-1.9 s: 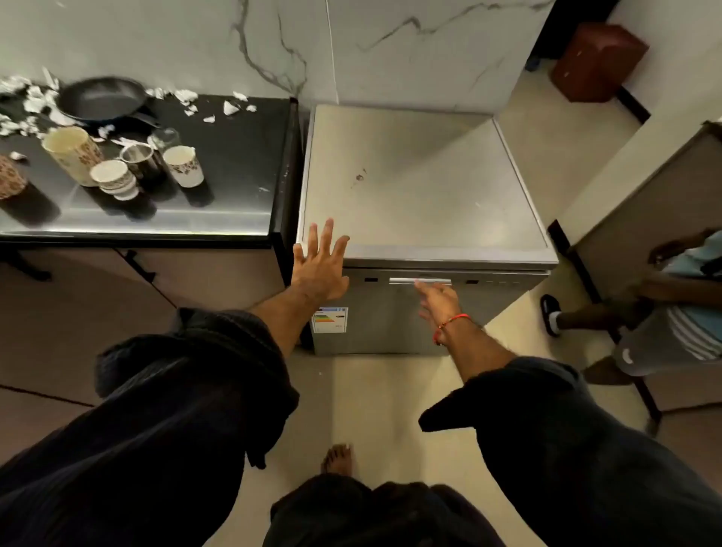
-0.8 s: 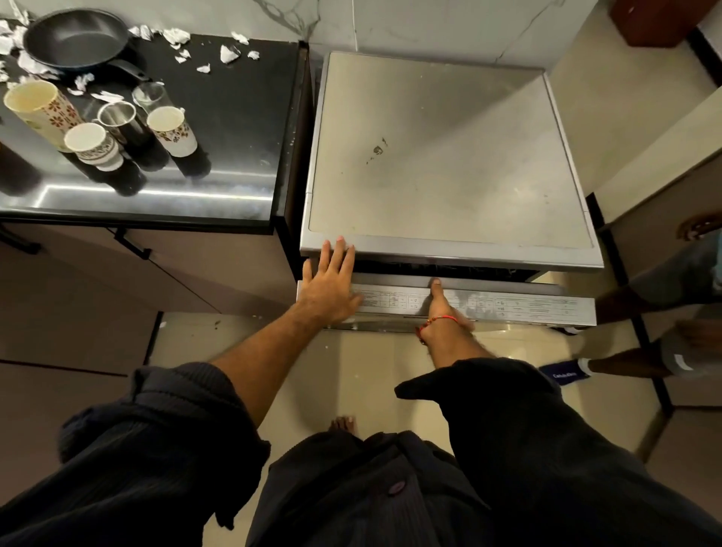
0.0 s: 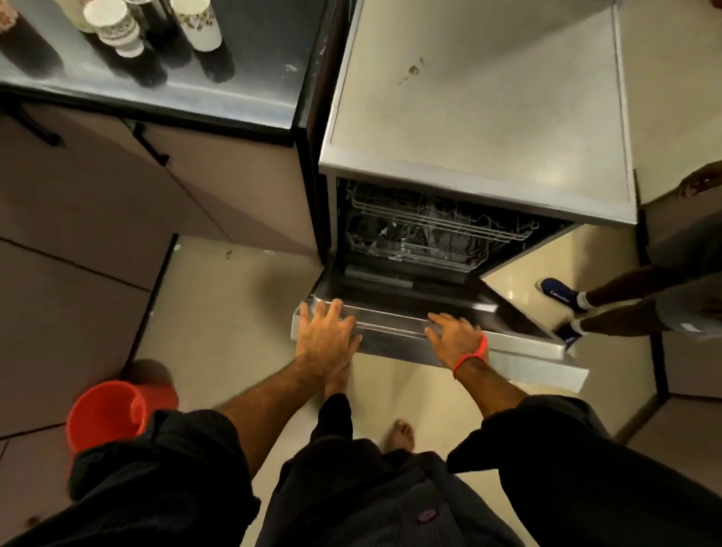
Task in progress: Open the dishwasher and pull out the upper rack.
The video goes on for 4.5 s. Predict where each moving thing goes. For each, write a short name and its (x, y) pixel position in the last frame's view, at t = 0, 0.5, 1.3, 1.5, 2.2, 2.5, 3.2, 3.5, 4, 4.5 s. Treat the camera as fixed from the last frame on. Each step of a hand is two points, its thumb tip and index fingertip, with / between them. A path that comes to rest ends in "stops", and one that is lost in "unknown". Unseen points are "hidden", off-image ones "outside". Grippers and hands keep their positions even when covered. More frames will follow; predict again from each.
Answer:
silver dishwasher door: (423, 324) (405, 351) (398, 340) (398, 338) (386, 348) stops
upper wire dishwasher rack: (440, 217) (440, 217) (440, 217) (440, 217) (440, 217) (440, 217) (439, 199) (437, 215) (432, 244) (427, 281)
left hand: (360, 338)/(350, 322) (358, 427)/(338, 391) (355, 449)/(336, 434) (357, 451)/(337, 440) (365, 386)/(360, 380) (390, 289)/(388, 296) (407, 218)/(401, 225) (401, 247)/(398, 252) (393, 300)/(389, 304) (386, 360)/(392, 362)
right hand: (427, 332)/(430, 315) (415, 420)/(409, 386) (380, 454)/(380, 423) (376, 456)/(378, 423) (386, 381)/(385, 377) (416, 290)/(412, 292) (444, 225)/(437, 229) (439, 256)/(434, 258) (436, 307)/(433, 307) (435, 367)/(434, 362)

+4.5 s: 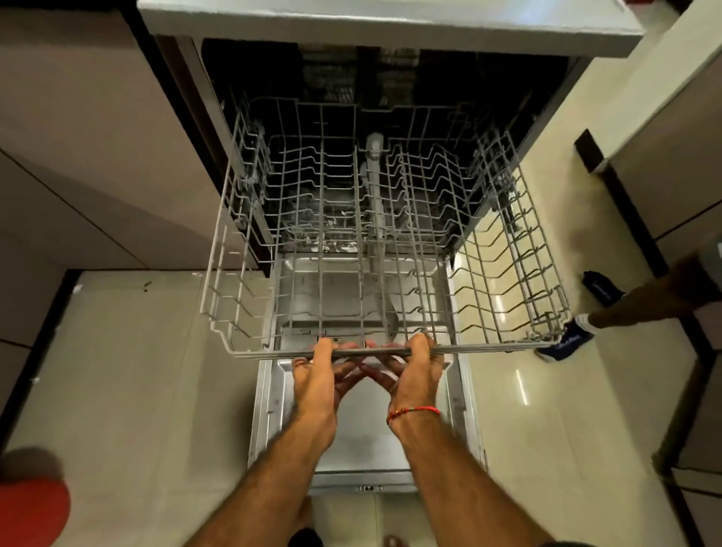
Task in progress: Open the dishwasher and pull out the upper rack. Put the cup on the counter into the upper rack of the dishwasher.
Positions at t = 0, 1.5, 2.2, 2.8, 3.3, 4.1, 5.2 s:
upper wire dishwasher rack: (381, 237) (395, 263) stops
small white cup with patterned band: hidden outside outside outside outside outside (281, 122)
left hand: (332, 342)/(345, 348) outside unknown
right hand: (409, 336)/(409, 333) (101, 429)/(70, 390) unknown

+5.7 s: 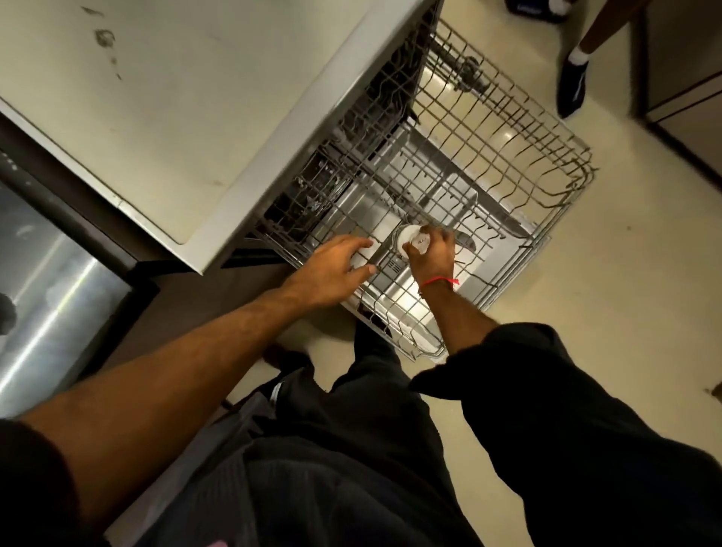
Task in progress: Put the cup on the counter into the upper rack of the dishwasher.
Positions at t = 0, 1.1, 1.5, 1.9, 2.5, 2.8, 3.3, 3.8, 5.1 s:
small white cup with patterned band: (413, 240) (399, 268) stops
white floral teacup: outside outside outside outside (60, 329) (229, 284) (406, 222) (400, 226) (405, 231)
left hand: (374, 268)/(369, 242) (204, 282)/(207, 261) outside outside outside/(67, 308) (223, 243)/(253, 299) (358, 201)/(356, 199) (370, 214)/(371, 216) (241, 234)/(231, 189)
right hand: (407, 246)/(422, 233) (257, 226)/(248, 224) outside outside (31, 393)/outside (215, 336)/(213, 252) (392, 242)/(418, 209) (392, 246)/(411, 212) (288, 193)/(276, 178)

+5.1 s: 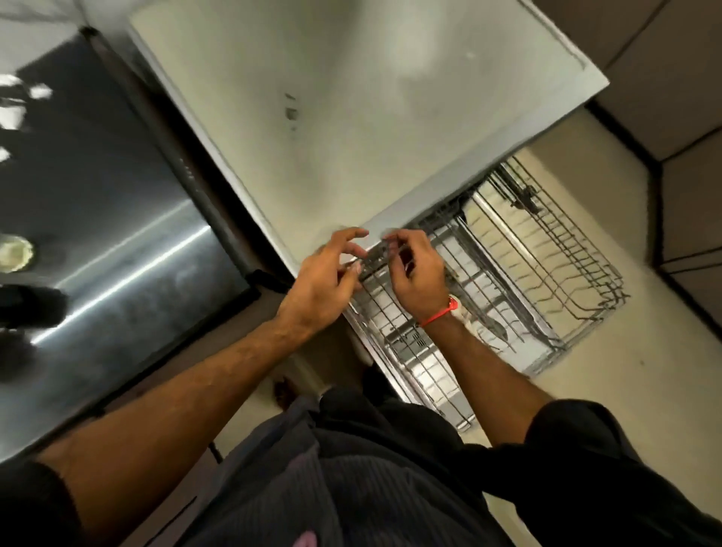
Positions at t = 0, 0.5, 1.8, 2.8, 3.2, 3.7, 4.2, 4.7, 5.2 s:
small steel mug: outside outside (235, 316) (432, 283) stops
left hand: (358, 268)/(365, 233) (73, 314)/(29, 280) (217, 248)/(247, 306) (429, 272)/(424, 268) (431, 282)/(428, 276) (402, 289)/(405, 281) (204, 313)/(208, 288) outside outside
right hand: (397, 248)/(392, 235) (111, 288)/(88, 260) (176, 367)/(191, 290) (424, 291)/(446, 270) (419, 295)/(440, 275) (442, 294)/(439, 282) (246, 305)/(225, 297) outside outside

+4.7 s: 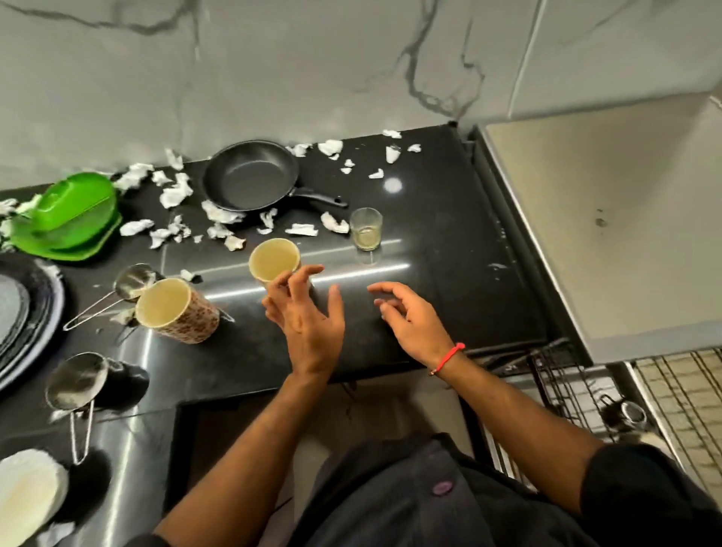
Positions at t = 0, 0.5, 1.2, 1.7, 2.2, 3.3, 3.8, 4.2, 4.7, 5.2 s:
tall cream floral mug: (275, 265) (289, 270) (568, 423) (703, 508) (628, 504) (652, 512) stops
tall mug with dense red flower pattern: (178, 311) (178, 311) (178, 311) (178, 311) (178, 311) (178, 311) (178, 311) (187, 299) (326, 304) (590, 436)
left hand: (332, 290)/(310, 269) (315, 276)/(267, 253) (602, 377)/(584, 420) (710, 487)/(676, 477) (697, 505)/(671, 495) (538, 401)/(545, 372) (279, 346)/(264, 332) (212, 317)/(143, 311) (322, 299)/(296, 286) (603, 395)/(578, 407)
right hand: (381, 305)/(368, 289) (366, 311)/(361, 283) (568, 456)/(617, 400) (688, 518)/outside (617, 524)/(646, 492) (561, 398)/(551, 380) (328, 350)/(315, 333) (283, 343)/(270, 322) (364, 382)/(358, 317) (583, 457)/(643, 417)

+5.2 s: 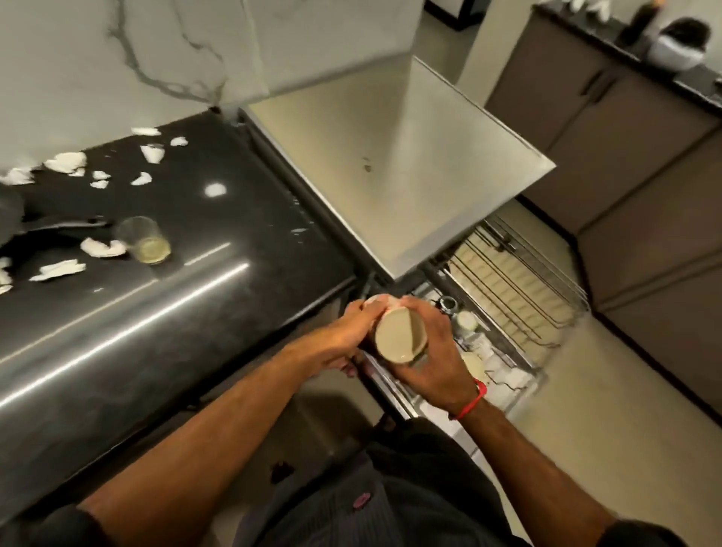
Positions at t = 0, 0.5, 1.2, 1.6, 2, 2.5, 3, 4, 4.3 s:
tall mug with dense red flower pattern: (398, 333) (460, 325) (434, 336) stops
larger steel measuring cup with wire handle: outside outside outside outside outside outside outside (149, 326) (335, 269)
left hand: (387, 297)/(382, 316) (461, 321)/(436, 295) (429, 317)/(403, 293) (405, 319)/(390, 294) (320, 341)/(292, 314) (48, 535)/outside outside (171, 366)/(165, 353) (350, 279)/(319, 258)
right hand: (388, 351)/(410, 299) (451, 338)/(470, 306) (431, 352)/(436, 320) (428, 317)/(425, 304) (327, 330)/(309, 316) (87, 507)/(48, 464) outside (161, 340)/(165, 302) (354, 270)/(347, 245)

